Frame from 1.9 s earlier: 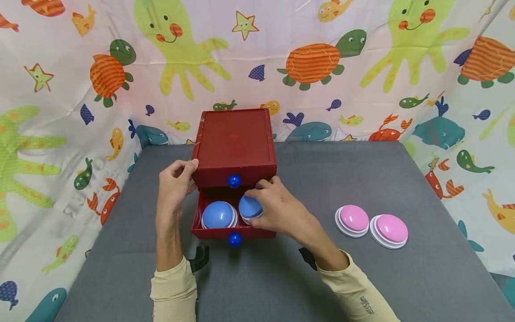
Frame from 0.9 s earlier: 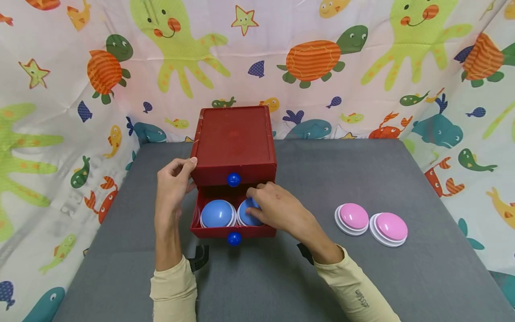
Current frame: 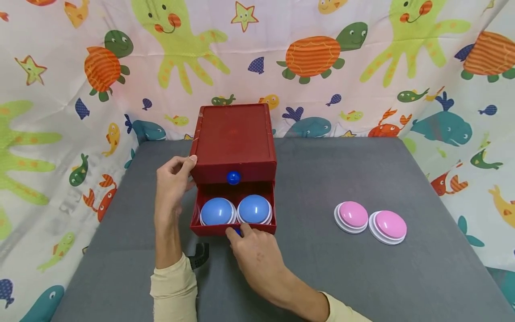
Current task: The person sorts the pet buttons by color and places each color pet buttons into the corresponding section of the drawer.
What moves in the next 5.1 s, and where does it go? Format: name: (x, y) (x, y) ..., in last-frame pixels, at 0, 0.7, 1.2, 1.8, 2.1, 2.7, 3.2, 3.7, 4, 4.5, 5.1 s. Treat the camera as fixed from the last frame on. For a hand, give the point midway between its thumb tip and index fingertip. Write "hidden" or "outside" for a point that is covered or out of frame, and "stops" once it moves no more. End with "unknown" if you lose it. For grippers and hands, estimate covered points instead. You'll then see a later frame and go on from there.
red drawer with blue knob: (233, 216) (235, 209) (236, 189) stops
red drawer with blue knob: hidden hidden (236, 201) (236, 201) (236, 201) (238, 200) (238, 209) (239, 218) stops
right hand: (230, 239) (233, 228) (236, 197) (244, 196) (250, 208) (239, 212) (240, 224) (240, 242) (238, 251) (241, 254) (291, 210)

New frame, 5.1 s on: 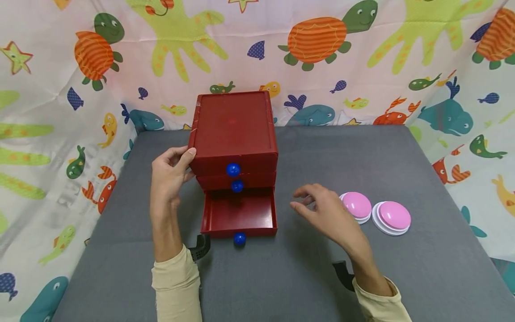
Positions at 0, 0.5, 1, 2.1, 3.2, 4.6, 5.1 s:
pink pet button: (355, 207) (354, 207) (352, 207) (353, 206) (332, 199) (249, 209) (233, 212)
right hand: (292, 203) (325, 200) (338, 202) (345, 201) (323, 197) (244, 207) (229, 213)

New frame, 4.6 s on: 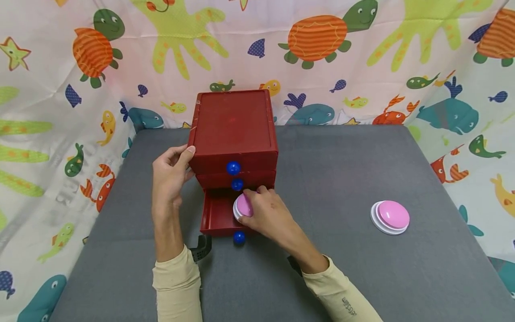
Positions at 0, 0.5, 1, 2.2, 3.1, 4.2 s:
pink pet button: (249, 207) (233, 211) (221, 212) (223, 216) stops
right hand: (244, 206) (229, 212) (218, 213) (232, 211) (314, 195) (378, 209)

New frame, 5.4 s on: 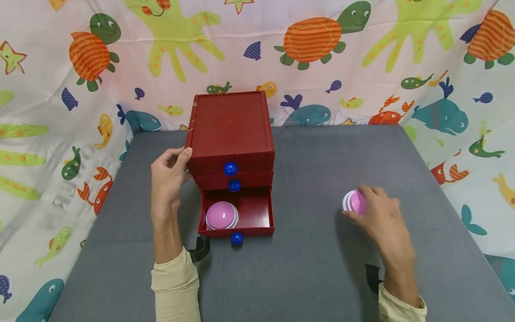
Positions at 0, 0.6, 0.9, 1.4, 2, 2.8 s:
pink pet button: (359, 203) (305, 204) (274, 205) (253, 207) (252, 214) (252, 215)
right hand: (351, 201) (299, 200) (271, 204) (246, 206) (246, 209) (244, 216)

